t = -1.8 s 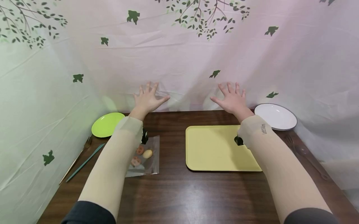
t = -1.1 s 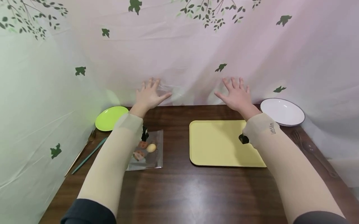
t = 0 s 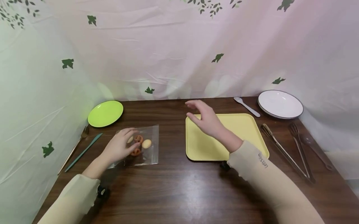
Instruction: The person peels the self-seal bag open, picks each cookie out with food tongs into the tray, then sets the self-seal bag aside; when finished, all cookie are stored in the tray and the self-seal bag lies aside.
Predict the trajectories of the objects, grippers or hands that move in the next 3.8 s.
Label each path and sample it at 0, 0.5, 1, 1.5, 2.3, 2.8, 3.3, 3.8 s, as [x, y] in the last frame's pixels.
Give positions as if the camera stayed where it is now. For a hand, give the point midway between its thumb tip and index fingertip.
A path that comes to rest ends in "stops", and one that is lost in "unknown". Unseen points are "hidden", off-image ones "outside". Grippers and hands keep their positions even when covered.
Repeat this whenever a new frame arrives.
left hand: [140, 139] [144, 149] [147, 151] stops
right hand: [189, 108] [170, 131] [161, 124] [159, 123] [159, 127] [158, 125] [160, 124] [155, 133]

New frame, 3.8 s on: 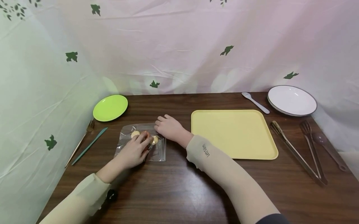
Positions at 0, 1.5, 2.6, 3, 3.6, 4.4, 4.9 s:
right hand: [160, 129] [164, 124] [160, 136] [162, 135] [163, 140] [166, 144] [161, 148]

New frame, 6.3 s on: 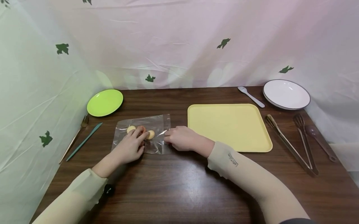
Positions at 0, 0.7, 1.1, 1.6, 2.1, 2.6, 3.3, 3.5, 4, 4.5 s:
metal food tongs: [296, 144] [296, 144] [296, 144] [296, 144] [296, 144] [296, 144] [296, 144] [296, 144] [294, 143] [281, 124]
left hand: [148, 140] [144, 137] [143, 137] [143, 142] [142, 141] [142, 137] [139, 138] [136, 138] [136, 136] [136, 134]
right hand: [172, 143] [175, 147] [176, 148] [176, 148] [176, 149] [177, 149] [283, 127] [308, 134] [303, 143] [292, 129]

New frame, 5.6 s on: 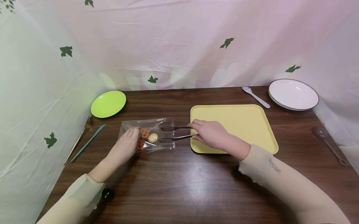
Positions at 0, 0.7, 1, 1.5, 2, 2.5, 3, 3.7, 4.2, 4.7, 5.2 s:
metal food tongs: [186, 133] [170, 133] [169, 133] [172, 132] [187, 128] [216, 117] [229, 117] [229, 116] [202, 128] [182, 132] [167, 132]
round pale cookie: [153, 138] [153, 138] [153, 136] [155, 134] [166, 130] [189, 116] [206, 116] stops
right hand: [193, 133] [180, 133] [180, 134] [183, 132] [197, 129] [224, 121] [240, 121] [238, 119] [212, 131] [191, 132] [176, 132]

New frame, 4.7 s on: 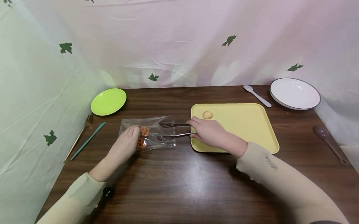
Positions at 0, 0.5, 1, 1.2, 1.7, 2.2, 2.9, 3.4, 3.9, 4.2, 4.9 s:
metal food tongs: [184, 131] [168, 131] [162, 130] [163, 130] [165, 129] [172, 130] [198, 129] [232, 122] [249, 120] [249, 121] [245, 119]
brown pretzel-shaped cookie: [145, 131] [145, 131] [145, 131] [144, 131] [146, 130] [152, 130] [172, 126] [205, 115] [223, 113] stops
right hand: [192, 131] [177, 131] [172, 130] [172, 130] [174, 129] [181, 131] [206, 130] [241, 125] [258, 124] [259, 126] [254, 122]

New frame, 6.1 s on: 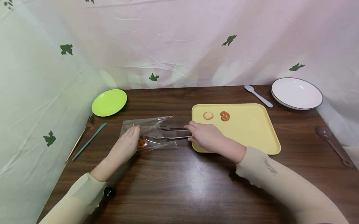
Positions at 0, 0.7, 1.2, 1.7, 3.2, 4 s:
metal food tongs: [181, 134] [161, 138] [162, 137] [168, 136] [175, 134] [183, 131]
brown pretzel-shaped cookie: [142, 143] [142, 143] [142, 140] [147, 137] [156, 137] [163, 132]
right hand: [189, 134] [171, 138] [170, 137] [177, 136] [183, 135] [191, 132]

